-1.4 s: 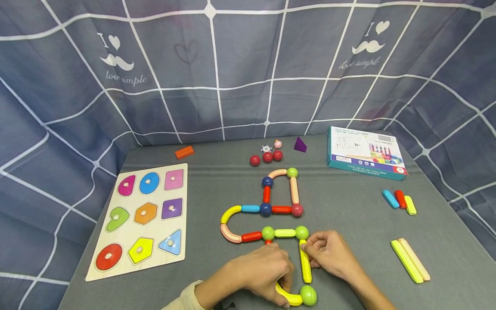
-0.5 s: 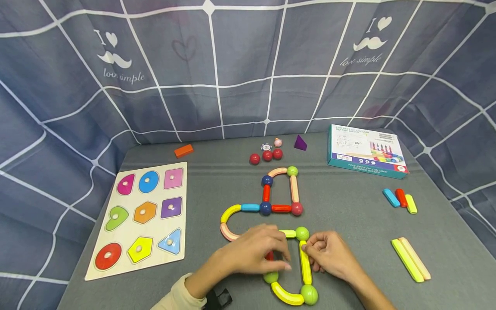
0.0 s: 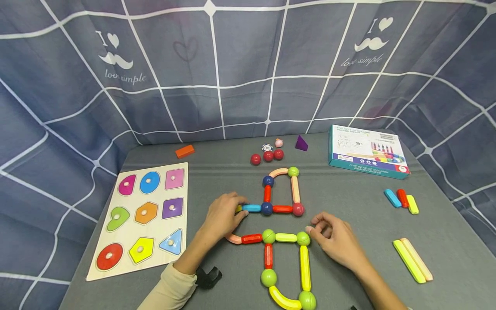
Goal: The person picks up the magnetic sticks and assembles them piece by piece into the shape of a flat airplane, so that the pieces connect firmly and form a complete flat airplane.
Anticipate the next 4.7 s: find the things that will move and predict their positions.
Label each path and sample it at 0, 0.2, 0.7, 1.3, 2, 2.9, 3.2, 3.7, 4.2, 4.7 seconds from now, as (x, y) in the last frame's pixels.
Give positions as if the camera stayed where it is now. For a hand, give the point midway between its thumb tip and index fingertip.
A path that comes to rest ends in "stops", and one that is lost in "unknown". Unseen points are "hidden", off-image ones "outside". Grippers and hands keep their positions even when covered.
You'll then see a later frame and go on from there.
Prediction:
long peach magnetic stick: (417, 259) (417, 259) (417, 259) (417, 259) hidden (313, 212) (310, 212) (316, 215) stops
long yellow-green magnetic stick: (409, 262) (409, 262) (409, 262) (409, 262) (409, 262) (409, 262) (409, 262) (409, 262) (392, 280) (329, 232)
left hand: (246, 211) (245, 211) (244, 215) (241, 213) (255, 210) (280, 211) (282, 210) (283, 212) (297, 242) (293, 246)
right hand: (307, 230) (300, 211) (294, 206) (308, 204) unknown

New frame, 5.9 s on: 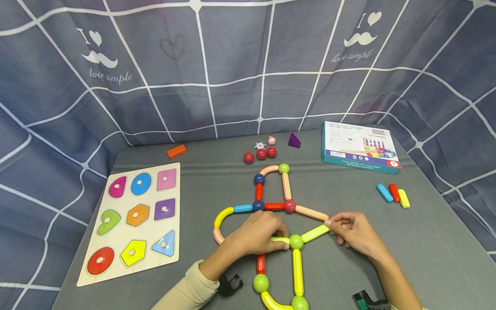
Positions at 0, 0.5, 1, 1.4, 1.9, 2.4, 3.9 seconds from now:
red magnetic ball: (271, 152) (271, 152) (271, 152) (271, 152) (271, 152) (278, 154) (336, 222)
left hand: (286, 249) (286, 250) (285, 251) (285, 251) (286, 252) (295, 249) (297, 232)
right hand: (328, 226) (328, 227) (329, 228) (330, 212) (277, 155) (274, 154) (333, 225)

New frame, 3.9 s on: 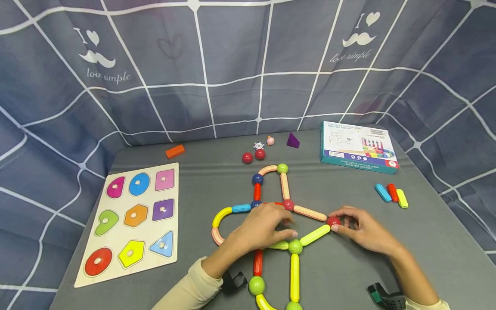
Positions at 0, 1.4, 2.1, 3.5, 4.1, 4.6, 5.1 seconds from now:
magnetic stick and ball assembly: (280, 245) (276, 244) (255, 244) (257, 244) stops
long peach magnetic stick: (310, 214) (308, 213) (289, 210) (293, 211) stops
long yellow-green magnetic stick: (315, 235) (313, 232) (290, 228) stops
red magnetic ball: (334, 222) (332, 219) (308, 213) stops
short blue magnetic stick: (383, 193) (383, 193) (383, 193) (321, 221) (318, 221) (322, 225) (322, 225)
short red magnetic stick: (392, 193) (392, 193) (392, 193) (392, 193) (392, 193) (386, 190) (348, 192)
left hand: (295, 232) (295, 213) (287, 211) (292, 215) (299, 216) stops
right hand: (331, 225) (327, 221) (307, 213) (319, 226) (319, 222) (390, 190) (350, 195)

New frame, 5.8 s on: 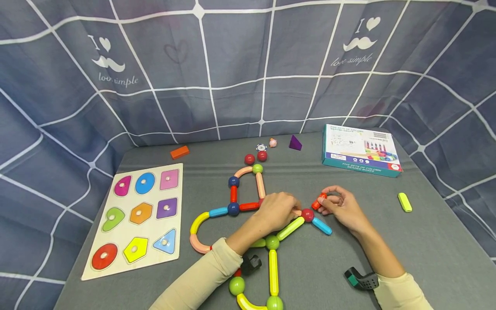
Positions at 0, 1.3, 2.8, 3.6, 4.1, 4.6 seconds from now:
red magnetic ball: (262, 156) (260, 156) (326, 192) stops
left hand: (299, 215) (284, 216) (299, 220) (292, 219) (292, 223) (290, 223)
right hand: (321, 198) (262, 156) (326, 193) (309, 174) (254, 159) (252, 155)

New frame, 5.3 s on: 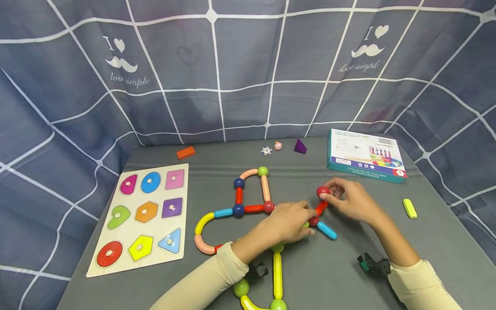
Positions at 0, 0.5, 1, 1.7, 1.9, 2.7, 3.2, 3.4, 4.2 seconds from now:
red magnetic ball: (322, 193) (322, 193) (322, 193) (322, 193) (322, 193) (335, 202) (335, 202) (335, 202) (338, 206)
red magnetic ball: (302, 195) (343, 231) (346, 236) stops
short yellow-green magnetic stick: (410, 208) (410, 208) (410, 208) (410, 207) (410, 206) (353, 219) (341, 216) (342, 217) (341, 221)
left hand: (315, 227) (322, 228) stops
right hand: (323, 194) (343, 233) (346, 239) (382, 205) (411, 202) (354, 222) (342, 219) (341, 220) (341, 229)

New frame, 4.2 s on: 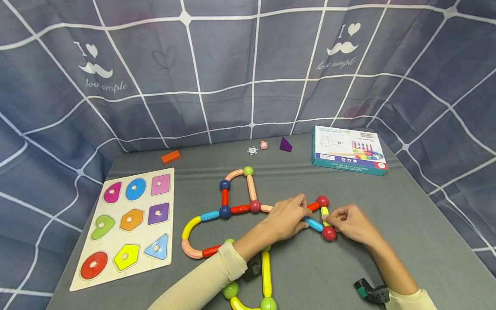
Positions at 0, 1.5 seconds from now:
magnetic stick and ball assembly: (240, 209) (267, 224)
long peach magnetic stick: (267, 208) (295, 194)
red magnetic ball: (322, 202) (338, 189)
red magnetic ball: (329, 233) (345, 218)
short blue magnetic stick: (314, 225) (330, 209)
short red magnetic stick: (313, 208) (327, 195)
short yellow-green magnetic stick: (325, 216) (341, 201)
left hand: (310, 225) (233, 195)
right hand: (326, 224) (343, 207)

